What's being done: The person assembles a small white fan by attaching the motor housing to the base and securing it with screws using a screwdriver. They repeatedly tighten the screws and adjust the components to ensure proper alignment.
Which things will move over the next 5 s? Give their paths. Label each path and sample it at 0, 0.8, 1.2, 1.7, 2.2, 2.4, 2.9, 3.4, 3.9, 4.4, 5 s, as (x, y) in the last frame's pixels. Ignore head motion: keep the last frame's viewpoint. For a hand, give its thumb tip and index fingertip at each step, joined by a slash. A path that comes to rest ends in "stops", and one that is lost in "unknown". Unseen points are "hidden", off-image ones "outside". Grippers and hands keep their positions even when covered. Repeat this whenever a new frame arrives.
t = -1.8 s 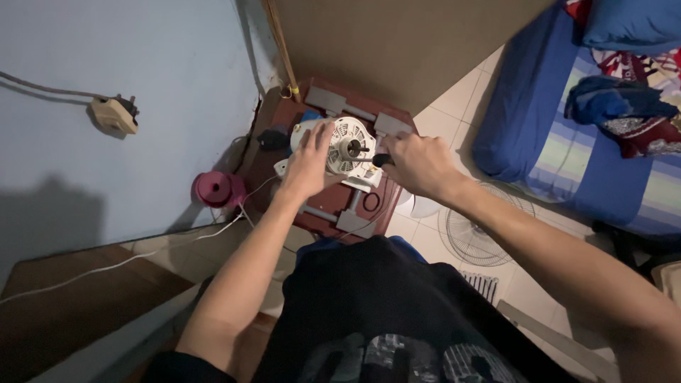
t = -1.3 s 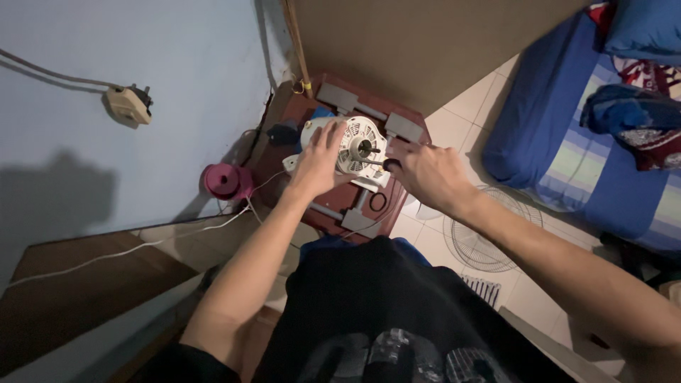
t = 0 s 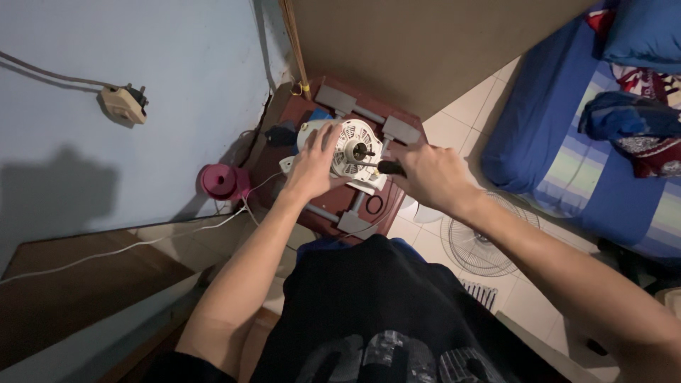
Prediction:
right hand: (394, 176)/(406, 160) (394, 179)/(399, 148) (390, 176)/(400, 153) (393, 176)/(395, 148) (393, 170)/(398, 148) (392, 170)/(398, 150) (392, 174)/(398, 148) (391, 173)/(400, 145) (401, 177)/(401, 150) (394, 177)/(407, 154) (397, 167)/(409, 155)

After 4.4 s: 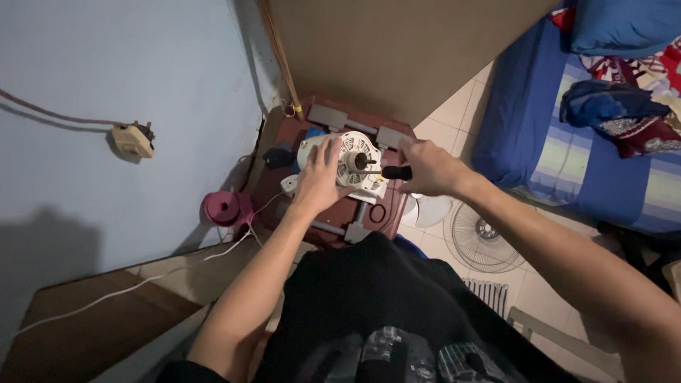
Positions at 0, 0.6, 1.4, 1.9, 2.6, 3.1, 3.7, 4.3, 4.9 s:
black and yellow screwdriver: (387, 172) (386, 169) (393, 170) (386, 174) (380, 180) (382, 178) (384, 173) (544, 255) outside
white fan motor housing and base: (355, 162) (355, 161) (359, 160) (359, 163) (356, 167) (356, 165) (354, 164) (371, 168) (491, 264)
left hand: (356, 191)/(336, 137) (354, 189)/(337, 136) (354, 189)/(336, 136) (353, 191)/(335, 137) (356, 197)/(338, 136) (355, 197)/(338, 135) (354, 195)/(338, 136) (355, 179)/(334, 139) outside
right hand: (396, 184)/(407, 161) (398, 174)/(408, 161) (421, 176)/(426, 157) (399, 181)/(408, 164) (395, 186)/(391, 178) (389, 187)/(387, 178) (391, 182)/(397, 173) (545, 280)/(537, 285) outside

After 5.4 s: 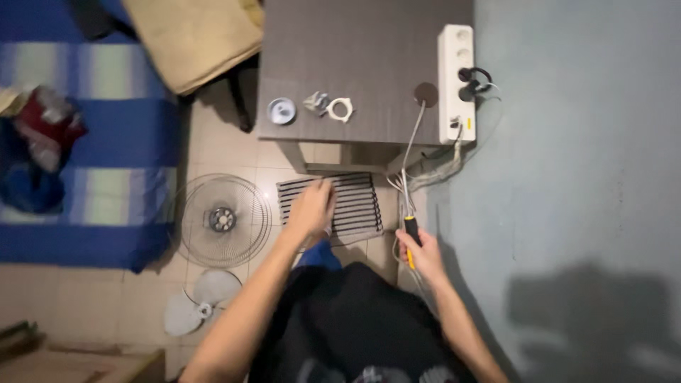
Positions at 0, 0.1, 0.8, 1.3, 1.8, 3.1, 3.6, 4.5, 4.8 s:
black and yellow screwdriver: (411, 222) (421, 212) (432, 185) (440, 174) (386, 188) outside outside outside outside
small metal screw: hidden hidden hidden hidden (306, 165) outside outside hidden hidden
left hand: (335, 195)/(330, 187) (350, 158)/(346, 148) (377, 128)/(379, 124) (393, 116)/(389, 103) (298, 173)/(300, 162) outside outside outside outside
right hand: (401, 232)/(401, 237) (410, 223)/(410, 228) (420, 192)/(423, 204) (427, 183)/(429, 192) (384, 204)/(383, 206) outside outside outside outside

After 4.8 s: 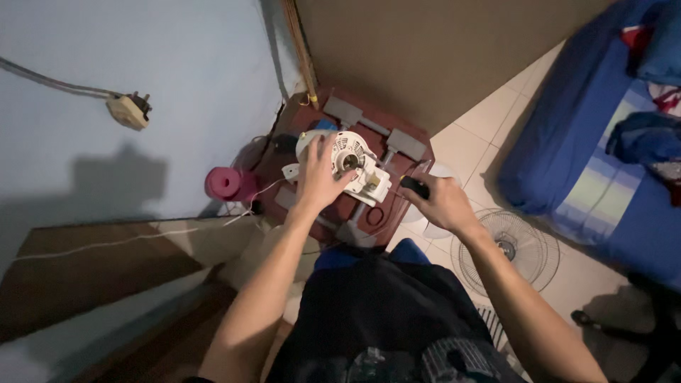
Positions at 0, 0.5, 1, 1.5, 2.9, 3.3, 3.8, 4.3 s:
black and yellow screwdriver: (405, 182) (400, 175) (397, 173) (377, 155) (387, 154) (387, 159) stops
right hand: (403, 192)/(409, 181) (399, 186)/(407, 177) (396, 184)/(405, 171) (399, 168)/(390, 149) (388, 168)/(401, 149) (391, 171)/(398, 148) (388, 173)/(401, 151) (398, 169)/(410, 144)

